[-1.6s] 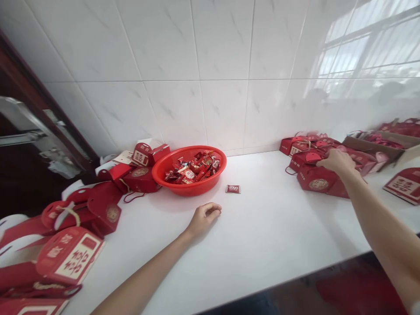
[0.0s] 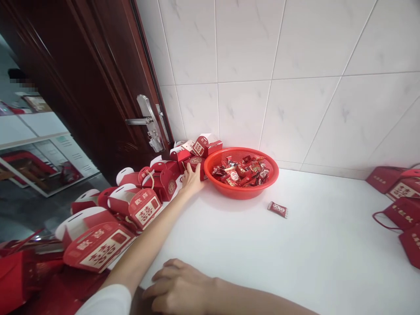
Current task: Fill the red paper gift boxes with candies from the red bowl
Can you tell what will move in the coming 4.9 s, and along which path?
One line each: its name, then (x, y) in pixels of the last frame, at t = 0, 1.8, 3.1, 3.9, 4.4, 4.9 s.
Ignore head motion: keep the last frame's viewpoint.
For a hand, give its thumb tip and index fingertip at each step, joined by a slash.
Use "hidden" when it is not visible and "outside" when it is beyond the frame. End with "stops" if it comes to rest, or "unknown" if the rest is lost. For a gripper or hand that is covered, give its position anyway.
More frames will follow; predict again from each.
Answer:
red paper gift box with cord handles: (194, 167) (211, 199) (242, 225) (245, 228) stops
left hand: (205, 181)/(198, 164) (207, 181)/(201, 183) (234, 227)/(237, 200) (234, 247)/(239, 200) (235, 187)/(239, 182) (234, 186)/(238, 179)
right hand: outside/(155, 310) (203, 218)/(197, 215) (269, 235)/(261, 218) (270, 243)/(258, 223) (265, 217)/(257, 208) (292, 177)/(289, 180)

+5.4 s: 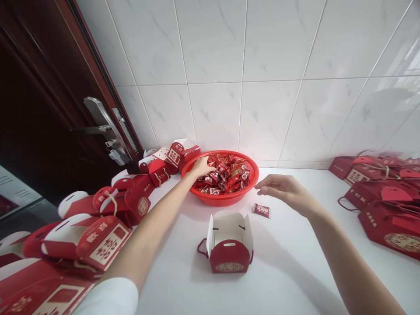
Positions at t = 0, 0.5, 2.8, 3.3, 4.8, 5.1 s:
right hand: (259, 189)/(259, 191) (221, 188)/(220, 189) (232, 172)/(232, 173) (229, 171)/(229, 170) (235, 163)/(239, 159) (236, 158)/(240, 159)

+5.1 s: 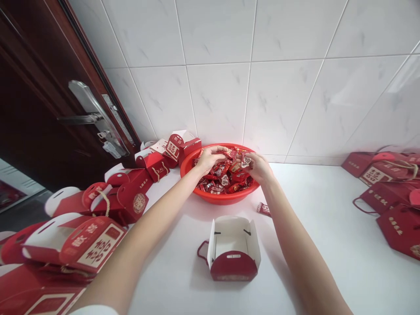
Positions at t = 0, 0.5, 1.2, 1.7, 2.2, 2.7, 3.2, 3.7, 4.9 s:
left hand: (227, 157)/(227, 151) (231, 162)/(234, 149) (233, 166)/(232, 150) (224, 168)/(228, 164) (228, 165)/(227, 165) (219, 171)/(222, 172) (208, 165)/(214, 162) (212, 186)/(217, 186) (216, 158)/(221, 158)
right hand: (241, 153)/(246, 154) (235, 153)/(239, 156) (234, 160)/(240, 157) (239, 158)/(245, 157) (242, 158)/(245, 156) (243, 156)/(247, 154) (242, 158)/(247, 156) (241, 158)/(246, 157) (236, 158)/(241, 157)

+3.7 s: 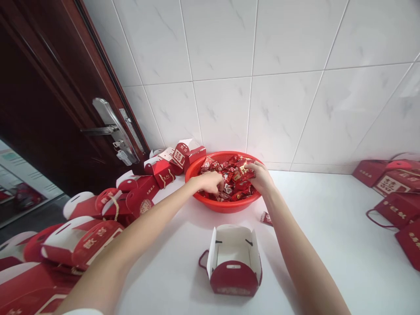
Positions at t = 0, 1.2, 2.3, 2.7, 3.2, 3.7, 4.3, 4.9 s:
handful of red wrapped candies: (247, 171) (243, 171) (247, 168) (247, 168) (247, 168) (249, 166) (251, 165) (255, 162)
left hand: (215, 194)/(220, 193) (219, 166)/(224, 166) (225, 176)/(228, 170) (221, 172)/(229, 167) (223, 180)/(223, 180) (226, 183)/(226, 181) (232, 184)/(238, 170) (230, 176)/(225, 181)
right hand: (244, 166)/(248, 165) (238, 166)/(244, 165) (243, 162)/(247, 161) (242, 162)/(246, 162) (242, 161)/(246, 161) (246, 160)/(250, 161) (250, 159)/(253, 160) (256, 157)/(261, 160)

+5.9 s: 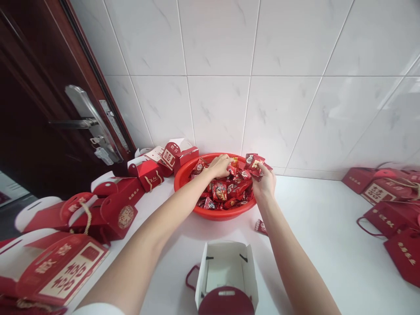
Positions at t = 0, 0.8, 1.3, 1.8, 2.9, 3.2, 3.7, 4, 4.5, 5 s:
left hand: (228, 173)/(234, 166) (231, 174)/(239, 172) (242, 199)/(239, 195) unknown
right hand: (257, 163)/(264, 167) (258, 162)/(264, 167) (257, 163)/(262, 166) (256, 162)/(261, 166) (255, 163)/(259, 165) (254, 163)/(259, 165) (253, 164)/(258, 164) (253, 163)/(258, 165) (252, 163)/(256, 164) (250, 163)/(253, 164)

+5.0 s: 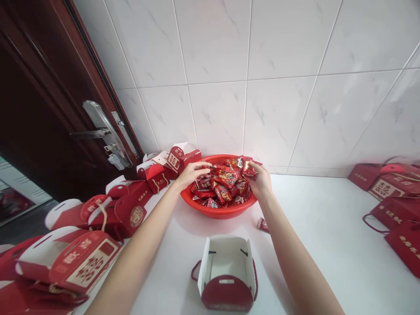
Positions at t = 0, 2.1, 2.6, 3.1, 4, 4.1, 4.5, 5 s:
red paper gift box with cord handles: (227, 274) (233, 286) (231, 287) (226, 281) (240, 276) (239, 279) (238, 271) (237, 255)
handful of red wrapped candies: (249, 168) (223, 278) (222, 289) (216, 297) (232, 286) (231, 291) (230, 283) (231, 264)
left hand: (211, 172)/(213, 168) outside/(215, 269) outside/(220, 274) unknown
right hand: (249, 163)/(252, 163) (225, 274)/(221, 278) (211, 287)/(218, 283) (210, 287)/(206, 282) (238, 265)/(229, 246) (244, 271)/(233, 248) (255, 270)/(252, 257) (254, 257)/(248, 249)

